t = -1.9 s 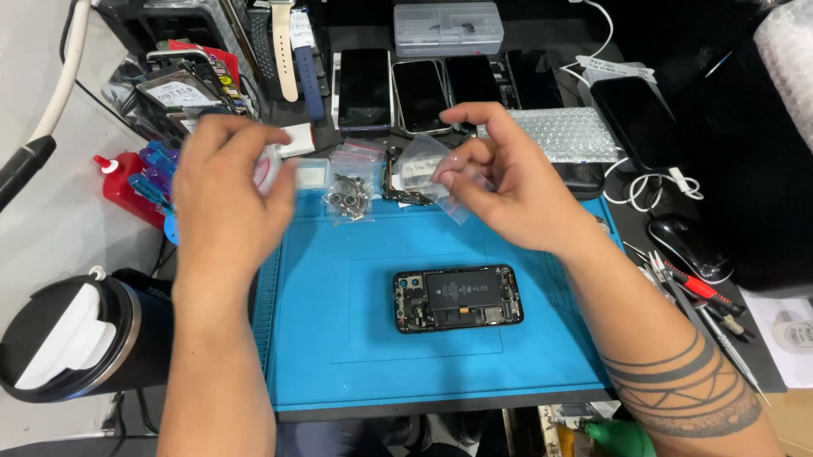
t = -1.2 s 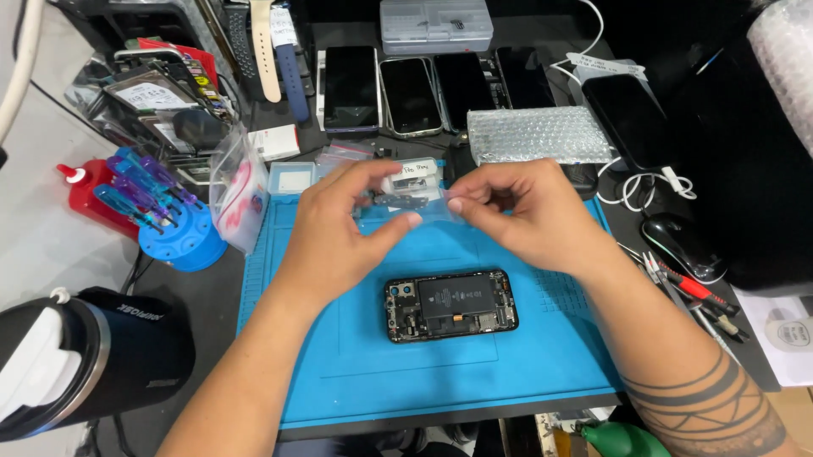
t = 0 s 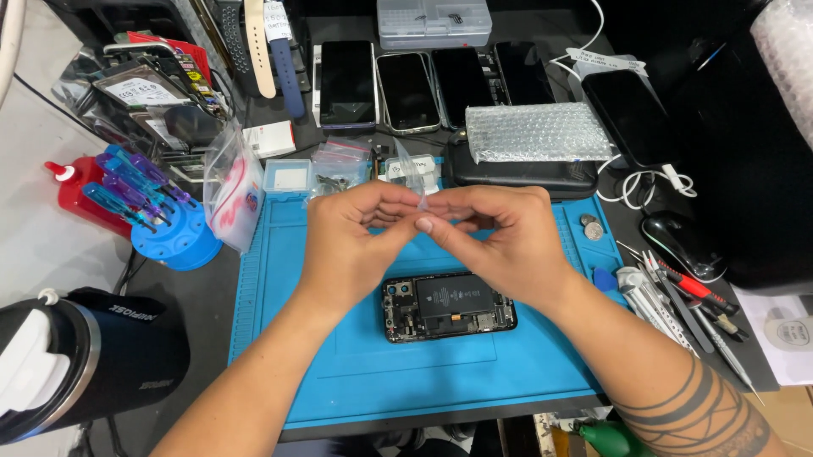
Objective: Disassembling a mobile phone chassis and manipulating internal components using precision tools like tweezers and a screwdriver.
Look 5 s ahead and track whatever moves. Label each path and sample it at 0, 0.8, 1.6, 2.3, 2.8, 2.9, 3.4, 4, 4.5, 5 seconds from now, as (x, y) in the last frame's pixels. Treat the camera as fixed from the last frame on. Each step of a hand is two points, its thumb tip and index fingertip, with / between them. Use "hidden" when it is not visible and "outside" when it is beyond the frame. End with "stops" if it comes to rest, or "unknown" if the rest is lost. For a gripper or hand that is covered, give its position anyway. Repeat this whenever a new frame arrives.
small clear zip bag: (414, 184) (431, 212) (430, 215) (431, 232) (441, 235) (442, 236) (419, 229) (378, 197) (377, 198) (381, 203)
white-tipped black tweezers: (682, 308) (682, 308) (682, 308) (682, 308) (682, 308) (682, 308) (682, 308) (682, 308) (683, 264) (516, 303)
left hand: (425, 214)/(422, 197) (420, 216)/(422, 227) (421, 225)/(419, 221) (444, 247)/(439, 223) (463, 256)/(456, 198) (464, 257)/(461, 197) (447, 240)/(442, 206) (402, 212)/(392, 168) (404, 217)/(392, 171) (406, 220)/(397, 177)
right hand: (426, 218)/(425, 202) (446, 208)/(450, 225) (440, 216)/(432, 207) (447, 217)/(428, 210) (436, 225)/(450, 214) (436, 228)/(451, 214) (435, 230)/(439, 187) (666, 248)/(677, 214) (672, 280)/(690, 293) (530, 319)/(504, 286)

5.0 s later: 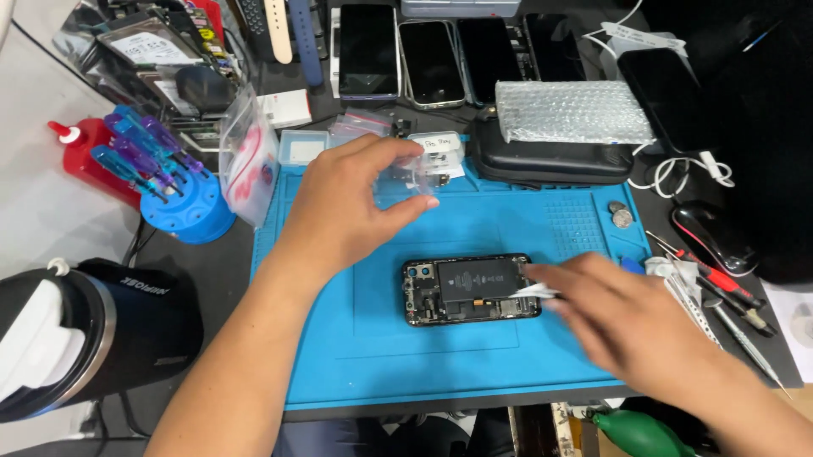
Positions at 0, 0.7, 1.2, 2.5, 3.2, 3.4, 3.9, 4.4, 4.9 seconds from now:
white-tipped black tweezers: (544, 292) (446, 297) (438, 299) (435, 309) stops
right hand: (557, 308)/(531, 273) (481, 290)/(445, 284) (474, 293)/(441, 285) (458, 322)/(441, 303) (457, 316)/(442, 299) (456, 319)/(444, 299) (457, 320)/(451, 304) (456, 321)/(444, 303) (456, 322)/(444, 304)

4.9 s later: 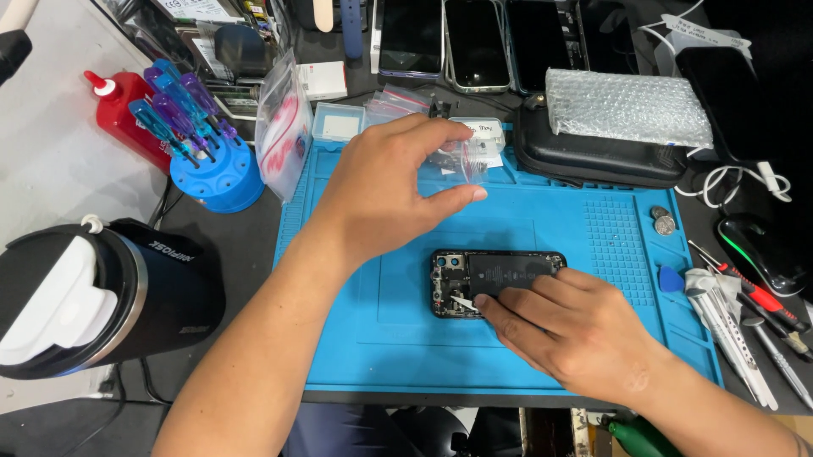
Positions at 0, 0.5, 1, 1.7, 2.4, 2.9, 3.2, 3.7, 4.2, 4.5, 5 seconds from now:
white-tipped black tweezers: (471, 305) (471, 302) (477, 300) (479, 299) (477, 299) (479, 297) (479, 295) (488, 277) (479, 281) (480, 279) (485, 277)
right hand: (492, 321)/(481, 302) (494, 317)/(482, 300) (498, 319)/(489, 295) (500, 315)/(492, 295) (497, 314)/(489, 297) (499, 313)/(488, 292) (501, 313)/(490, 292) (508, 292)/(494, 265) (498, 289)/(482, 275) (500, 287)/(486, 273) (501, 285)/(489, 270)

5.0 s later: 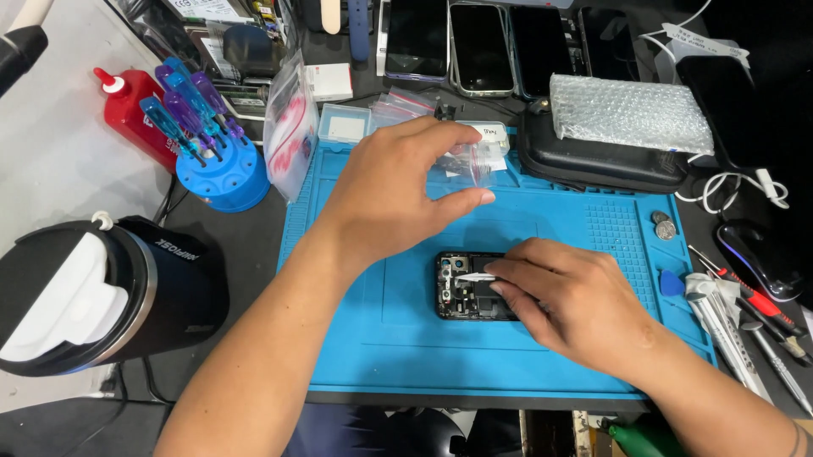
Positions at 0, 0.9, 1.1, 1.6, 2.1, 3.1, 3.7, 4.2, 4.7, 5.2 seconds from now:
small clear zip bag: (460, 169) (458, 167) (457, 168) (468, 219) (478, 217) (478, 253) (479, 246) stops
white-tipped black tweezers: (485, 277) (499, 268) (515, 262) (572, 228) (570, 223) (546, 255) (541, 250) (538, 248) (540, 242) (530, 241)
small metal bracket with flex cable: (448, 281) (460, 274) (474, 267) (524, 227) (524, 217) (500, 263) (502, 252) stops
left hand: (489, 196)/(479, 140) (487, 194)/(477, 138) (482, 196)/(476, 141) (484, 251)/(492, 197) (494, 246)/(495, 190) (482, 286)/(512, 243) (495, 282)/(510, 235) stops
right hand: (502, 285)/(490, 270) (511, 282)/(500, 263) (526, 274)/(514, 258) (582, 238)/(571, 220) (578, 228)/(570, 213) (560, 262)/(548, 253) (558, 263)/(549, 238) (556, 261)/(546, 236) (556, 261)/(548, 232) (562, 254)/(537, 240)

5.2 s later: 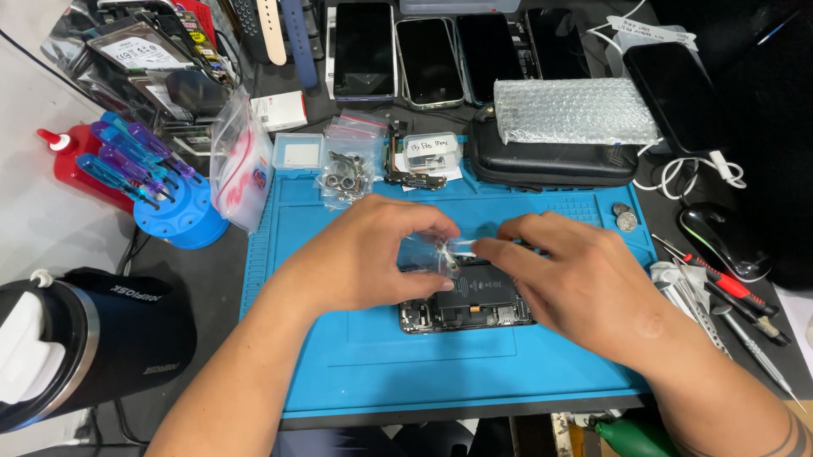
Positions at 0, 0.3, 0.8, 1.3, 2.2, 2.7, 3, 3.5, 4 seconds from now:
small clear zip bag: (427, 254) (428, 254) (431, 259) (430, 254) (450, 262) (448, 233) (462, 233) (467, 233) (329, 237)
white-tipped black tweezers: (473, 248) (495, 250) (500, 257) (486, 255) (524, 265) (528, 262) (530, 231) (524, 220) (549, 211)
small metal bracket with flex cable: (448, 259) (445, 258) (445, 259) (453, 261) (449, 264) (439, 241) (453, 250) (459, 246) (322, 249)
left hand: (446, 287)/(455, 241) (449, 289)/(457, 243) (452, 292)/(460, 252) (451, 291)/(459, 240) (476, 304)/(487, 239) (483, 273)/(478, 201) (459, 210)/(465, 217) (455, 214)/(468, 214) (319, 202)/(333, 210)
right hand: (505, 257)/(479, 245) (525, 275)/(466, 257) (525, 289)/(463, 258) (515, 263)/(485, 244) (482, 282)/(498, 258) (490, 263)/(476, 240) (494, 233)/(488, 199) (494, 219)/(487, 227) (513, 218)/(520, 186)

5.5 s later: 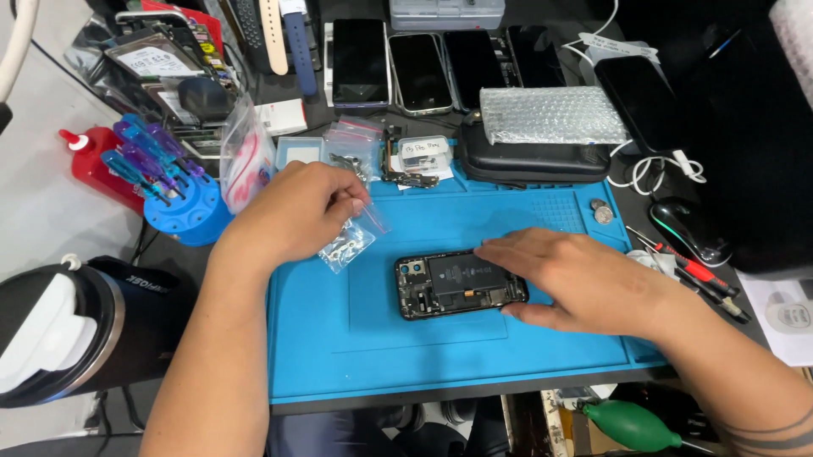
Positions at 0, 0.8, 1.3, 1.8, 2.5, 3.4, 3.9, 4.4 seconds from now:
small clear zip bag: (353, 237) (349, 237) (346, 243) (354, 242) (325, 232) (316, 254) (306, 221) (306, 221)
opened phone chassis: (461, 283) (457, 238) (460, 262) (457, 274) stops
small metal bracket with flex cable: (343, 249) (344, 247) (338, 253) (344, 255) (322, 246) (310, 268) hidden hidden
left hand: (354, 201)/(363, 213) (350, 198)/(358, 211) (349, 201)/(357, 213) (354, 205)/(363, 218) (313, 197)/(328, 198) (331, 234)/(318, 215) (387, 324)/(414, 241) (397, 322)/(409, 253)
right hand: (508, 314)/(479, 252) (516, 233)/(486, 227) (510, 296)/(482, 255) (508, 310)/(488, 255) (508, 315)/(492, 258) (508, 310)/(489, 255) (663, 284)/(677, 229) outside

